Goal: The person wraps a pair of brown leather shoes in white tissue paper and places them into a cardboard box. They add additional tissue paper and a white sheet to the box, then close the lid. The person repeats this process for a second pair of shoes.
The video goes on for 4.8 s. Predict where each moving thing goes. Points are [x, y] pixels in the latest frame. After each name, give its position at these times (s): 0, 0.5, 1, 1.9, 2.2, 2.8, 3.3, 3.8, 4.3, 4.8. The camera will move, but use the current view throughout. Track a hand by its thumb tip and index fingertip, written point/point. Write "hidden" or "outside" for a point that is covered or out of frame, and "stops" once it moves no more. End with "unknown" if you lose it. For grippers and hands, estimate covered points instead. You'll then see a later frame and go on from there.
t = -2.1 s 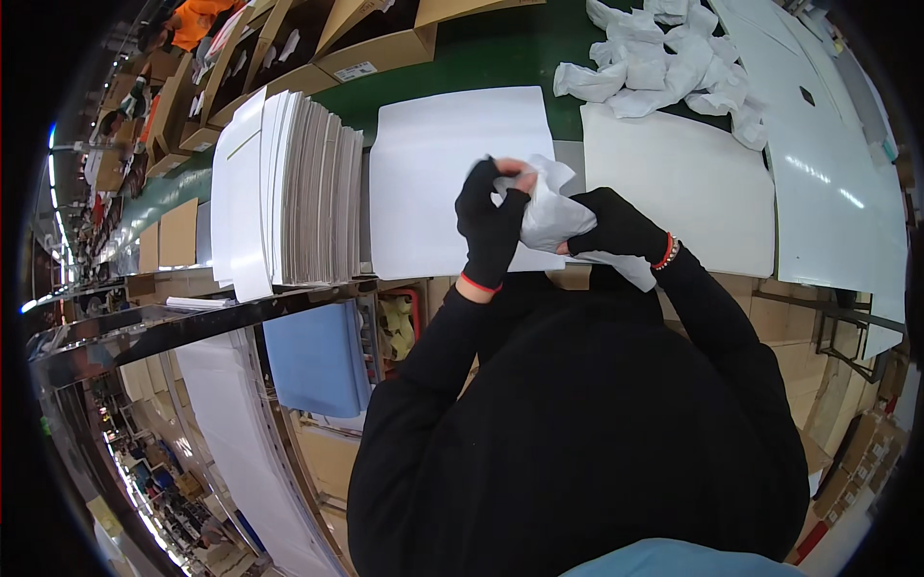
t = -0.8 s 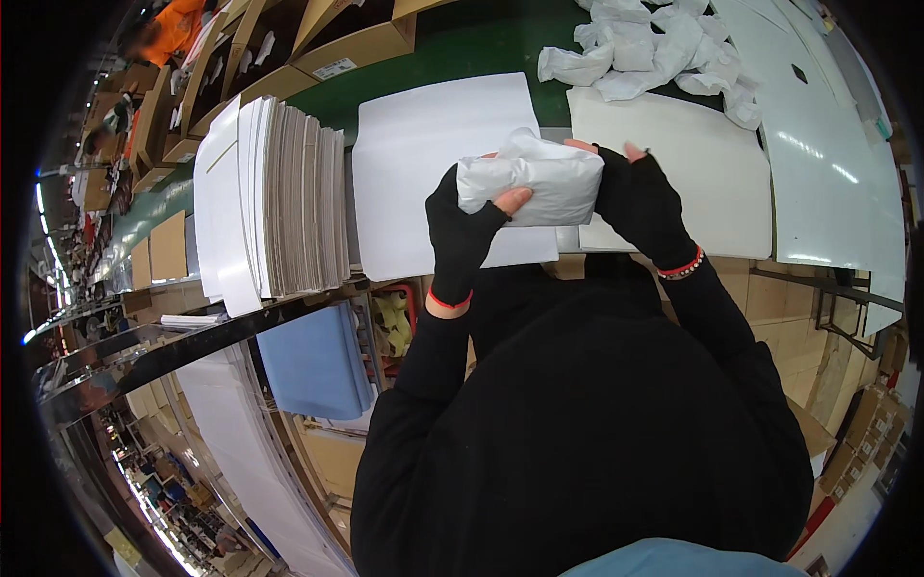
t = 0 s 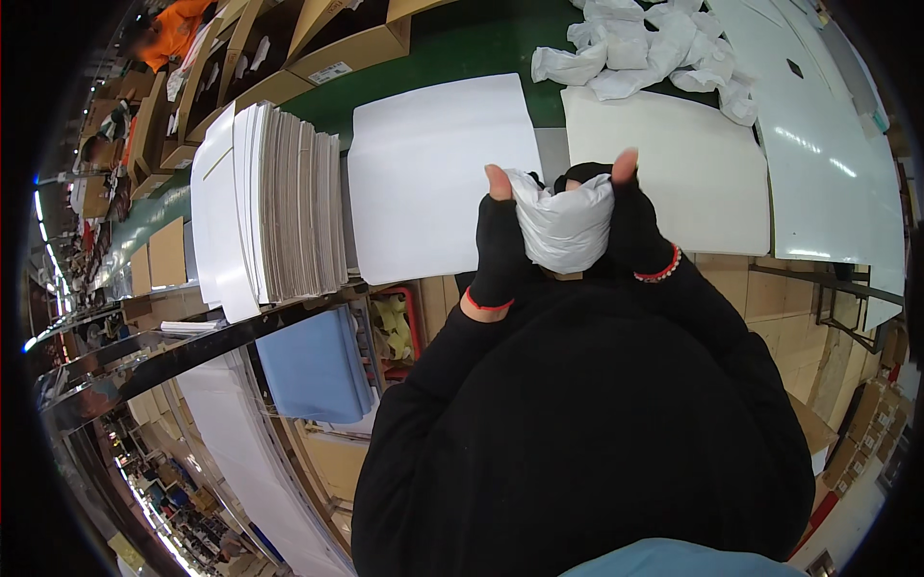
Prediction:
white tissue paper bundle: [563, 224] [555, 217] [569, 202] hidden hidden hidden hidden hidden hidden hidden
cream stuffing paper: [679, 170] [679, 170] [679, 170] [652, 175] [638, 188] [509, 149] [543, 161] [468, 173] [442, 185] [434, 201]
white tissue wrapping sheet: [437, 176] [437, 176] [437, 176] [437, 176] [437, 176] [437, 176] [437, 176] [437, 176] [437, 176] [484, 180]
left hand: [483, 165]/[543, 193] [513, 163]/[562, 179] [535, 188]/[542, 183] [534, 179]/[540, 190] [578, 200]/[565, 168] [398, 186]/[392, 174] [437, 193]/[416, 174] [448, 171]/[394, 136] [440, 194]/[423, 161] [439, 182]/[434, 141]
right hand: [604, 175]/[570, 189] [579, 158]/[555, 133] [569, 167]/[556, 172] [665, 188]/[671, 180] [626, 198]/[623, 198] [662, 197]/[680, 181] [664, 143]/[657, 146] [525, 203]/[519, 144] [515, 229]/[517, 229] [542, 217]/[541, 209]

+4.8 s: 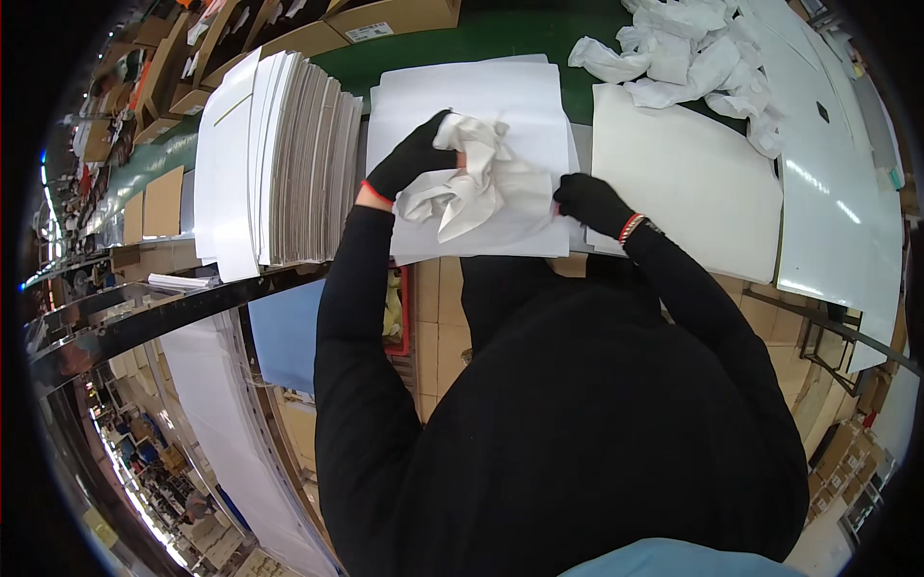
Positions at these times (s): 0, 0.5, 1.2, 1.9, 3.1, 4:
cream stuffing paper: [462, 180] [509, 174] [509, 160] hidden hidden hidden
white tissue wrapping sheet: [505, 166] [521, 198] [522, 199] [508, 180] [492, 187] [499, 160]
left hand: [465, 161]/[465, 119] [497, 161]/[492, 130] [533, 229]/[516, 170] [503, 184]/[496, 184] [481, 176]/[469, 168] [477, 164]/[469, 158]
right hand: [561, 212]/[561, 205] [576, 202]/[585, 218] [590, 197]/[582, 210] [529, 228]/[512, 179] [518, 200]/[500, 152] [561, 166]/[577, 140]

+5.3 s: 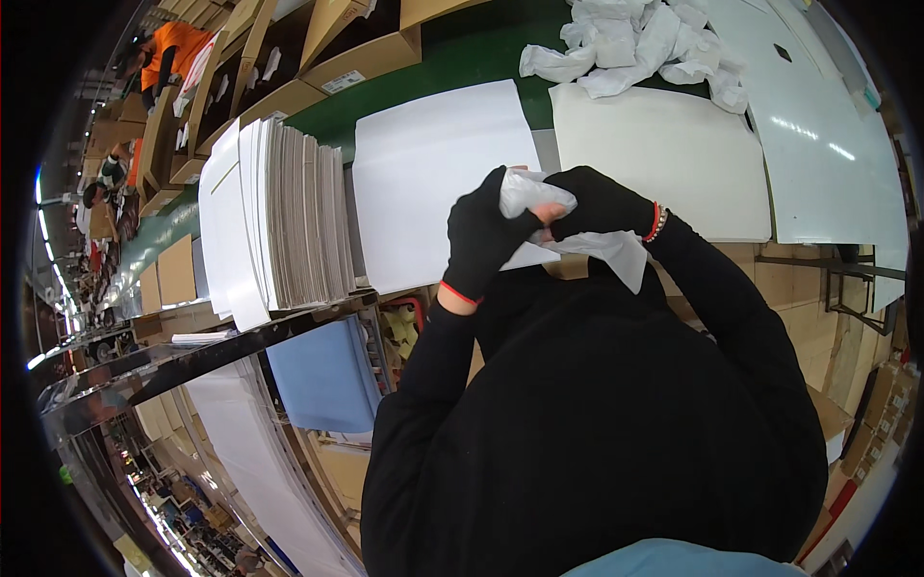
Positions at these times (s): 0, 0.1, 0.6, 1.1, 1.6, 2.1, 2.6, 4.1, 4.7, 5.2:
white tissue wrapping sheet: [541, 205] [531, 206] [543, 217] [538, 169] [540, 199] [571, 194] [566, 188] hidden hidden hidden
cream stuffing paper: [664, 159] [664, 159] [664, 159] [664, 159] [664, 159] [664, 159] [664, 159] [644, 168] [513, 159] [564, 164]
left hand: [554, 204]/[528, 180] [535, 191]/[511, 182] [492, 193]/[511, 177] [551, 192]/[523, 165] [503, 157]/[514, 180] [533, 140]/[555, 162] [541, 153]/[543, 153] [564, 211]/[553, 199] [404, 188]/[386, 171] [478, 182]/[472, 148]
right hand: [553, 239]/[543, 208] [549, 238]/[543, 198] [583, 228]/[559, 191] [566, 161]/[558, 132] [545, 186]/[549, 171] [603, 116]/[545, 112] [562, 142]/[562, 100] [653, 191]/[663, 184] [652, 208]/[664, 169] [672, 144]/[656, 127]

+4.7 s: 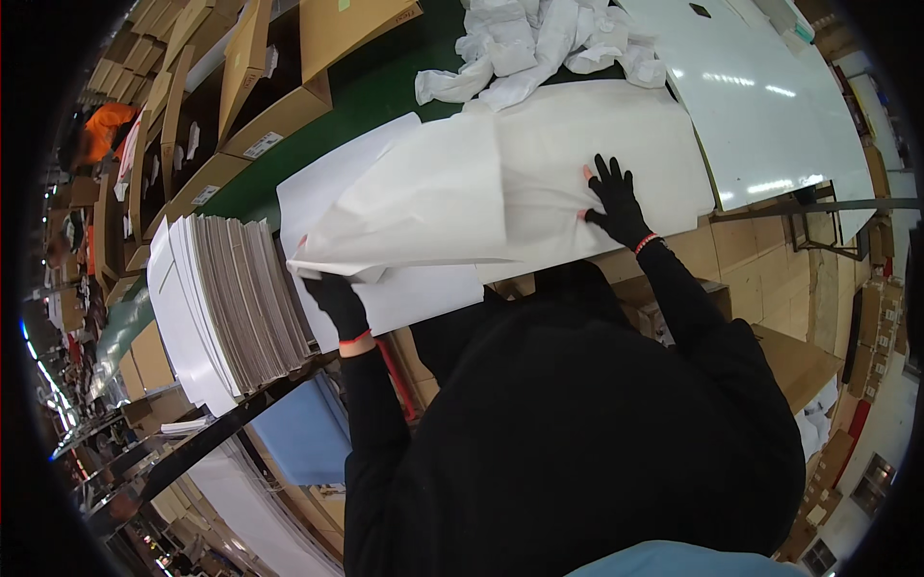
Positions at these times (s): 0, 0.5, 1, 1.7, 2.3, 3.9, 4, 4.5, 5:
cream stuffing paper: [419, 202] [449, 215] [371, 324] [342, 258] [364, 248] [397, 244] [408, 256] hidden hidden
white tissue wrapping sheet: [411, 296] [411, 296] [411, 296] [411, 296] [415, 259] [398, 255] [421, 266] [393, 259] [398, 231]
left hand: [322, 258]/[305, 243] [375, 250]/[362, 216] [297, 249]/[284, 216] [400, 281]/[383, 234] [408, 250]/[391, 221] [434, 286]/[414, 247] [426, 278]/[410, 250] [411, 271]/[390, 238] [394, 244]/[379, 236]
right hand: [580, 207]/[584, 164] [577, 146]/[556, 132] [411, 284]/[394, 213] [451, 288]/[453, 276] [491, 213]/[492, 212] [450, 271]/[425, 240] [457, 272]/[440, 236] [435, 265]/[392, 217] [430, 231]/[405, 189]

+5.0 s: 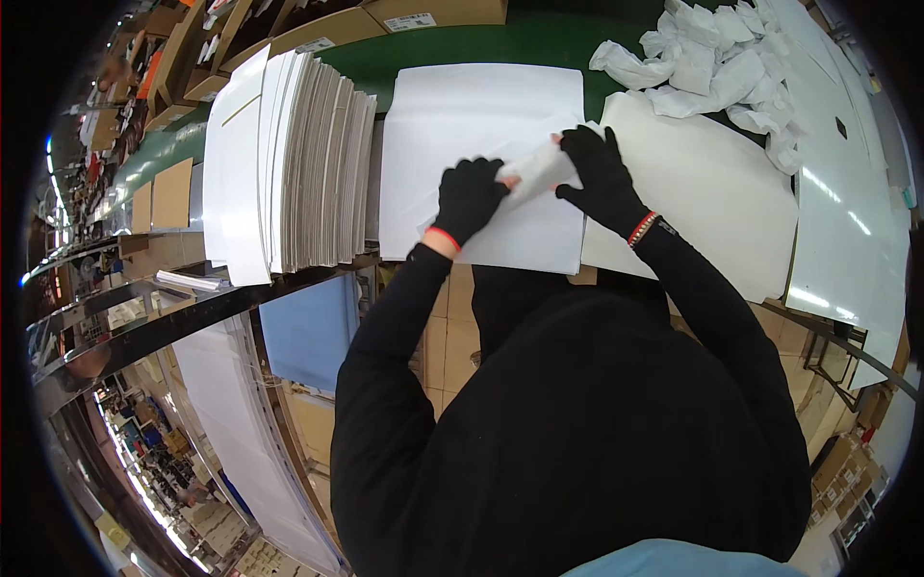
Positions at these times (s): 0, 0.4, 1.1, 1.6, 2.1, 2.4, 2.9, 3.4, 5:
white tissue wrapping sheet: [531, 173] [548, 183] [604, 224] [600, 231] [593, 198] [612, 198] [606, 208] [617, 240] [619, 204]
left hand: [513, 182]/[498, 166] [516, 197]/[506, 189] [593, 172]/[579, 138] [576, 174]/[569, 165] [607, 210]/[571, 153] [622, 239]/[594, 181] [617, 241]/[589, 193] [634, 275]/[608, 214] [603, 187]/[597, 152]
right hand: [558, 189]/[559, 139] [532, 198]/[526, 191] [602, 263]/[602, 226] [628, 277]/[630, 243] [676, 191]/[639, 172] [631, 222]/[637, 161] [622, 250]/[633, 180] [625, 286]/[634, 242] [631, 202]/[620, 197]

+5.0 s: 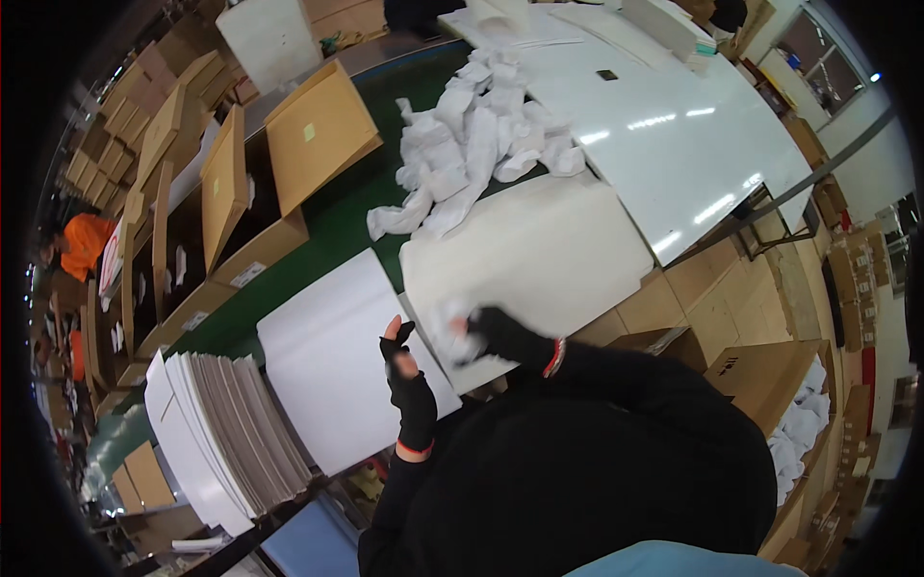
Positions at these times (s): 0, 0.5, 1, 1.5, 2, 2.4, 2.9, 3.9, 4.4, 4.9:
white tissue wrapping sheet: [455, 332] [554, 228] [626, 151] [626, 151] [611, 154] [561, 78] hidden hidden hidden hidden
left hand: [400, 353]/[395, 321] [365, 372]/[339, 364] [346, 372]/[314, 362] [339, 373]/[312, 359] [339, 380]/[310, 369] [345, 371]/[315, 362] stops
right hand: [454, 329]/[451, 326] [490, 232]/[484, 231] [448, 253]/[432, 218] [462, 203]/[475, 159] [612, 174]/[631, 158] [578, 104]/[592, 81] [370, 188]/[353, 163] [300, 237]/[274, 214] [309, 228]/[283, 209] [309, 233]/[283, 209]

